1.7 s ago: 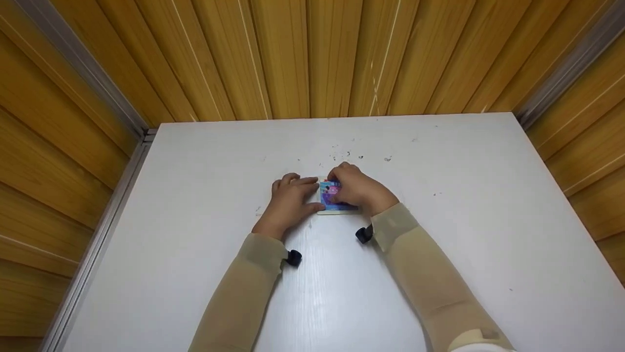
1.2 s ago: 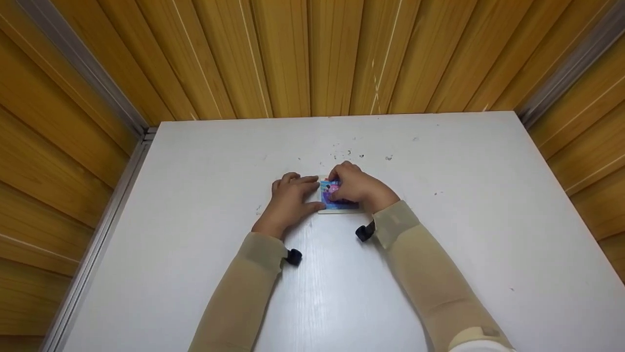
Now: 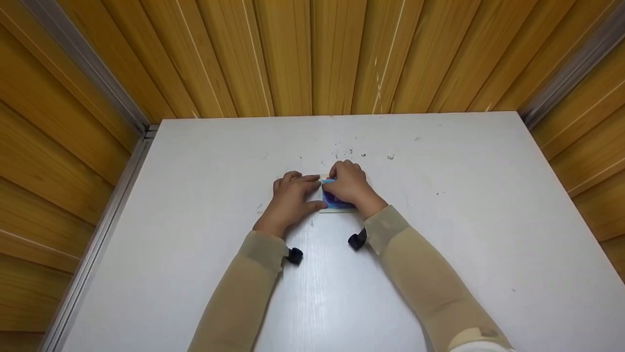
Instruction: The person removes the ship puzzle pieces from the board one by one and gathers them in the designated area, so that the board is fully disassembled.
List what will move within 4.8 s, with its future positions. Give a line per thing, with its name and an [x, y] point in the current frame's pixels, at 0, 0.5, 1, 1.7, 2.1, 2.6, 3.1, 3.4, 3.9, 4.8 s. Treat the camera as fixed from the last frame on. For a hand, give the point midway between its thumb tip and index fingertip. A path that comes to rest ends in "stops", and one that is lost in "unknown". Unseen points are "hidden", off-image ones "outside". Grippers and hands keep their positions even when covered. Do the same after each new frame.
light blue corner puzzle piece with dark spot: [327, 182] hidden hidden [329, 180] [329, 183] [329, 181] [330, 182] [330, 182] [329, 182] [340, 173]
right hand: [333, 185] [331, 183] [329, 184] [331, 184] [331, 187] [334, 184] [335, 185] [335, 185] [335, 185] [346, 176]

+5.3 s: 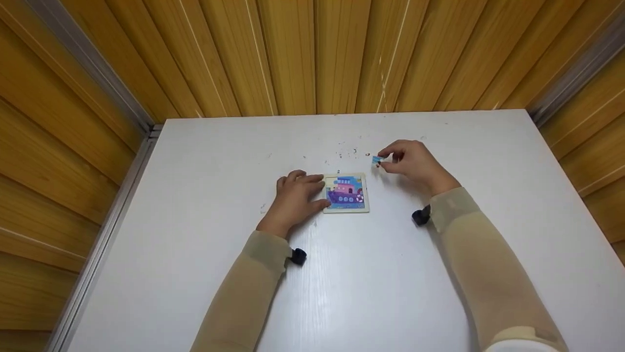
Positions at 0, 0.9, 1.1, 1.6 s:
light blue corner puzzle piece with dark spot: [377, 160] [406, 158] stops
right hand: [385, 165] [415, 160] [414, 160] [411, 155]

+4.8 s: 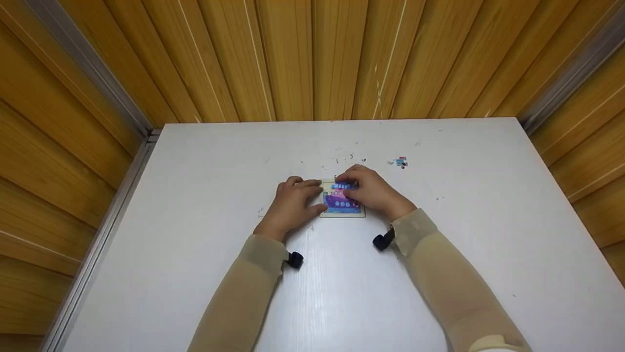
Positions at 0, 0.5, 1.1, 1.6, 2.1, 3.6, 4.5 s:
blue and pink ship cabin puzzle piece: [341, 187] [340, 187] [340, 186] [341, 185] [346, 175] [429, 156] [428, 161]
right hand: [344, 190] [344, 190] [345, 189] [345, 187] [353, 178] [435, 159] [434, 165]

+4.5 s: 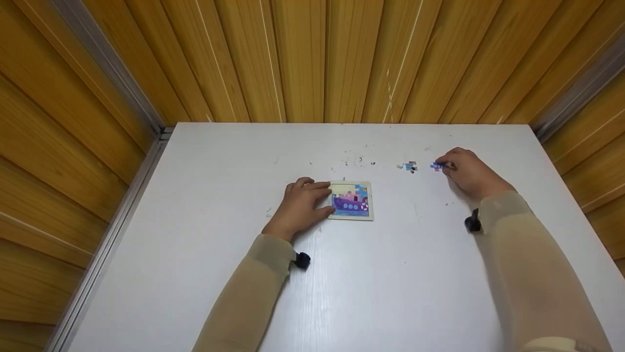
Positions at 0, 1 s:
right hand: [445, 171] [435, 152]

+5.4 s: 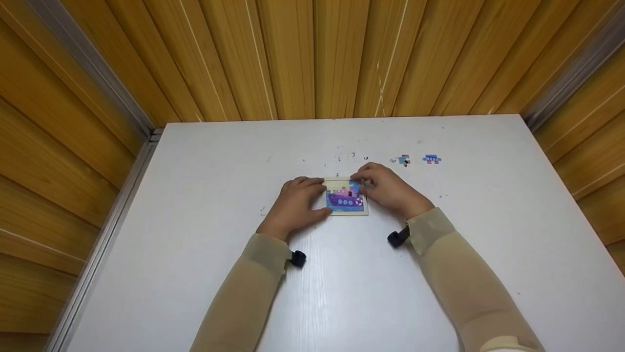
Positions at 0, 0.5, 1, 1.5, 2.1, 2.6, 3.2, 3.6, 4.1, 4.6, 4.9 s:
blue sky corner puzzle piece: [355, 185] [355, 184] [355, 186] [353, 186] [360, 178] [388, 170] [430, 156] [454, 151] [454, 159] stops
right hand: [360, 187] [362, 188] [362, 191] [360, 191] [367, 182] [394, 174] [437, 160] [461, 154] [462, 160] stops

